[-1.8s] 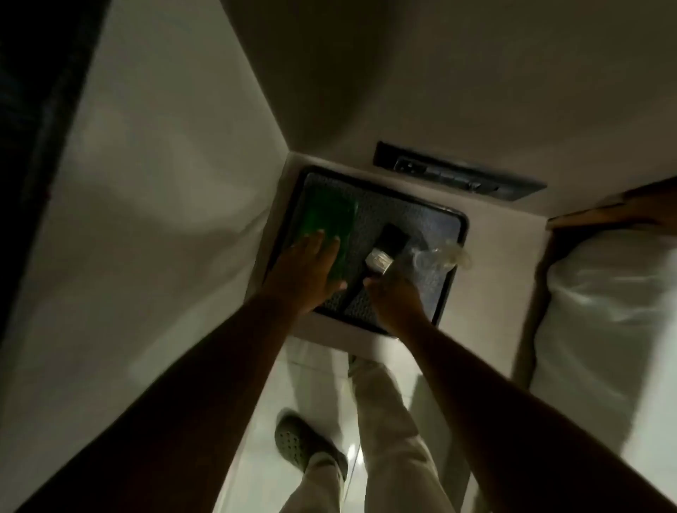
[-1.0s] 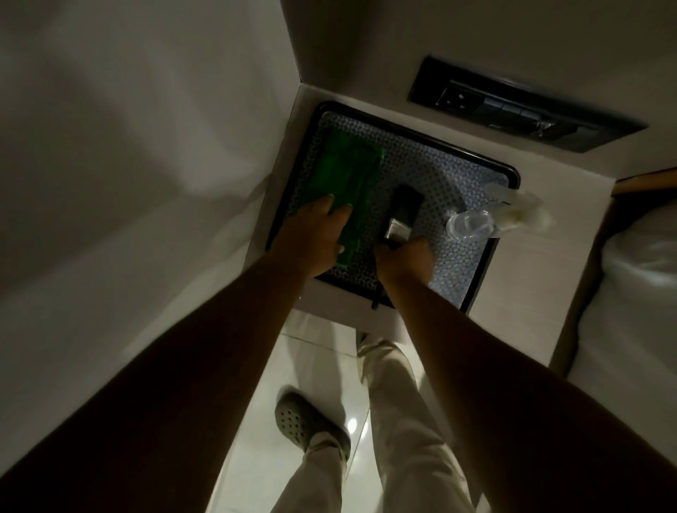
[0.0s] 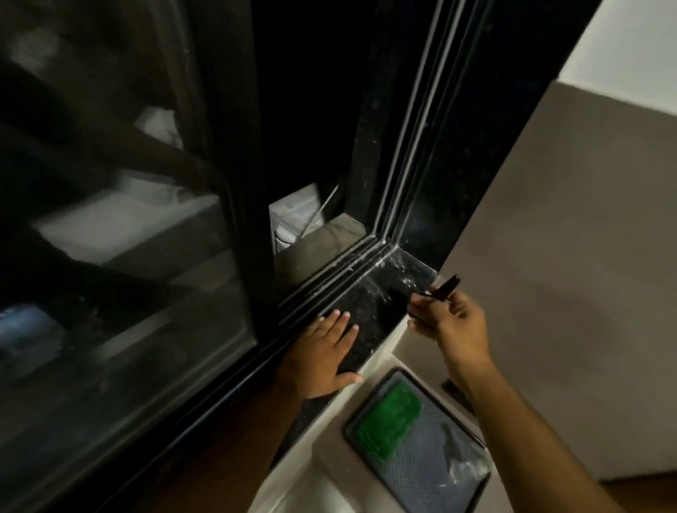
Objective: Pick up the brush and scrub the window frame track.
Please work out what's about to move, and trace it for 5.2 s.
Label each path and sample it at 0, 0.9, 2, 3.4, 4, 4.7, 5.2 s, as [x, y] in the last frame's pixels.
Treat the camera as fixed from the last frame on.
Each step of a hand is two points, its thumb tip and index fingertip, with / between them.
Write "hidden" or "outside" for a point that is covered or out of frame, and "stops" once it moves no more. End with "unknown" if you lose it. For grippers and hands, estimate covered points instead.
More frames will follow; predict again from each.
black paintbrush with metal band: [419, 306] [346, 241] [314, 267] [329, 246] [374, 249] [386, 257] [369, 258]
left hand: [363, 374]/[348, 336] [364, 368]/[350, 314] [363, 368]/[348, 314] [363, 368]/[351, 313] [362, 371]/[349, 314] [361, 362]/[350, 315] [355, 357]/[348, 317]
right hand: [428, 297]/[425, 292] [342, 241]/[338, 245] [320, 259]/[317, 264] [325, 236]/[320, 242] [386, 237]/[377, 243] [392, 241]/[383, 249] [386, 241]/[378, 248]

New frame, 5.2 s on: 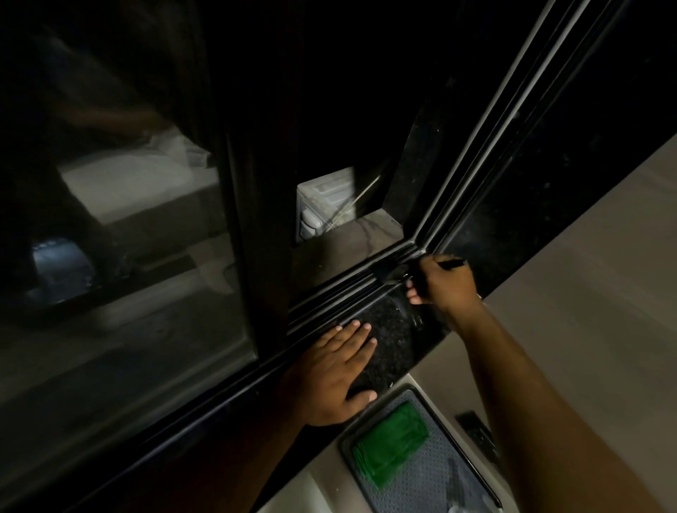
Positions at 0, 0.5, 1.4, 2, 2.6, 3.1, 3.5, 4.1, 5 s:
black paintbrush with metal band: [407, 272] [407, 270] [405, 265] [400, 268] [407, 260] [401, 236] [400, 243] [386, 268] [402, 257]
right hand: [433, 256]/[422, 263] [438, 251]/[425, 258] [415, 251]/[407, 265] [400, 251]/[401, 268] [411, 229]/[414, 247] [405, 238]/[406, 240] [405, 214]/[405, 229] [402, 231]/[402, 239] [402, 237]/[403, 250]

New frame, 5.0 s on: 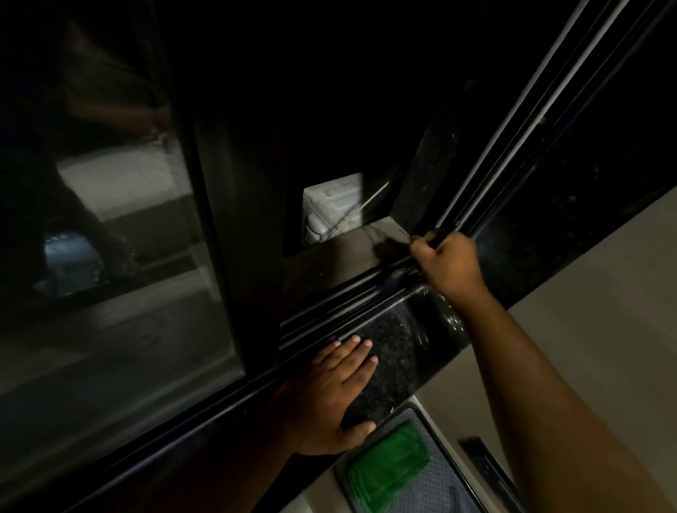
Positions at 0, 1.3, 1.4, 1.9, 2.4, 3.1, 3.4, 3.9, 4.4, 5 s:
black paintbrush with metal band: [410, 269] [363, 300] [408, 276] [383, 263] [390, 270] [379, 278] [381, 282] [415, 260] [404, 277] [389, 288]
right hand: [410, 248]/[411, 262] [384, 269]/[385, 292] [406, 250]/[412, 271] [375, 252]/[380, 275] [373, 236]/[383, 258] [364, 257]/[370, 286] [381, 249]/[386, 281] [433, 210]/[443, 245] [420, 232]/[429, 267] [395, 250]/[403, 272]

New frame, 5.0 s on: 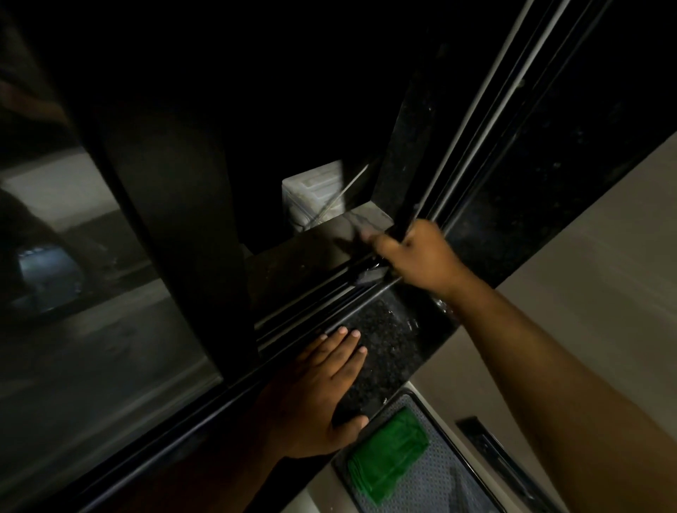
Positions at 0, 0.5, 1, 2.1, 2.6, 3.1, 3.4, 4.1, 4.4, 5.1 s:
black paintbrush with metal band: [372, 274] [405, 244] [405, 231] [415, 236] [401, 248] [348, 280] [365, 261] [387, 243] [383, 251] [357, 334]
left hand: [363, 414]/[363, 345] [364, 414]/[363, 345] [363, 412]/[362, 343] [364, 413]/[361, 345] [364, 416]/[362, 347] [363, 415]/[361, 346] [361, 414]/[360, 346] [363, 414]/[362, 345] [362, 413]/[363, 345] [328, 345]/[338, 336]
right hand: [376, 233]/[386, 256] [393, 216]/[402, 245] [395, 206]/[395, 227] [408, 221]/[416, 238] [390, 229]/[395, 240] [369, 236]/[369, 255] [360, 219]/[372, 248] [396, 215]/[395, 230] [399, 232]/[389, 245] [349, 374]/[350, 352]

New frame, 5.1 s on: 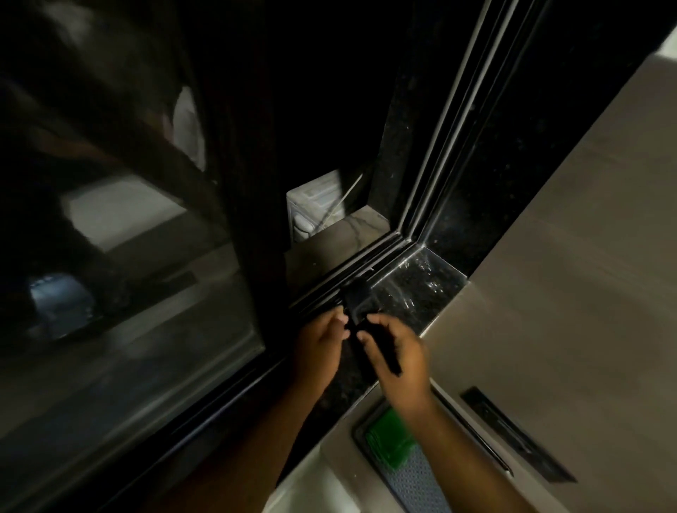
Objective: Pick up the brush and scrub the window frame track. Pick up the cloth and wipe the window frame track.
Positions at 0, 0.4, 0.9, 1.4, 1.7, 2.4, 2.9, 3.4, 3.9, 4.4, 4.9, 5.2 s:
black paintbrush with metal band: [363, 309] [338, 346] [312, 378] [283, 382] stops
green folded cloth: [392, 437] [392, 437] [392, 437] [392, 437] [392, 437] [401, 427] [453, 425] [397, 324] [425, 301] [430, 293] [425, 283] [427, 294]
left hand: [341, 321]/[348, 315] [323, 345]/[326, 333] [299, 362]/[303, 352] [410, 399]/[406, 391] [415, 421]/[410, 412] [391, 420]/[388, 421] [433, 407]/[427, 392] [366, 336]/[368, 326] [372, 355]/[364, 343] [378, 348]/[369, 317] stops
right hand: [359, 338]/[358, 322] [349, 367]/[356, 356] [326, 394]/[329, 387] [441, 420]/[442, 427] [444, 438]/[440, 449] [408, 430]/[412, 432] [463, 423]/[461, 418] [402, 319]/[421, 291] [405, 295]/[426, 274] [413, 282]/[427, 260] [411, 268]/[419, 250] [414, 282]/[422, 263]

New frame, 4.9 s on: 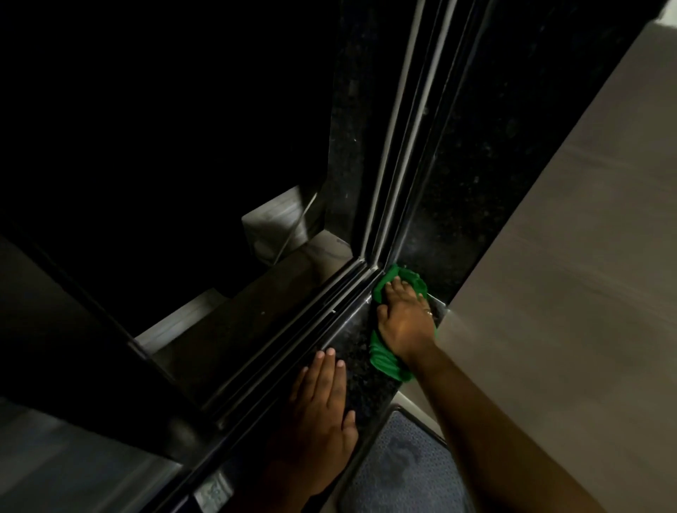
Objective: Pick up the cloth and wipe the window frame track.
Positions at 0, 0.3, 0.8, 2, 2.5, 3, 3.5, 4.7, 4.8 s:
green folded cloth: [399, 320] [402, 335] [403, 329] [396, 334] [373, 369] [387, 348] [372, 362] [395, 330] [376, 338]
left hand: [348, 419]/[337, 370] [348, 422]/[336, 373] [348, 422]/[335, 377] [348, 413]/[337, 367] [320, 450]/[312, 399] [319, 461]/[311, 406] stops
right hand: [381, 304]/[388, 279] [385, 322]/[394, 295] [377, 319]/[393, 287] [371, 330]/[377, 295] [354, 366]/[353, 326] [360, 340]/[369, 311] [344, 368]/[346, 331] [365, 318]/[388, 297] [350, 325]/[376, 303]

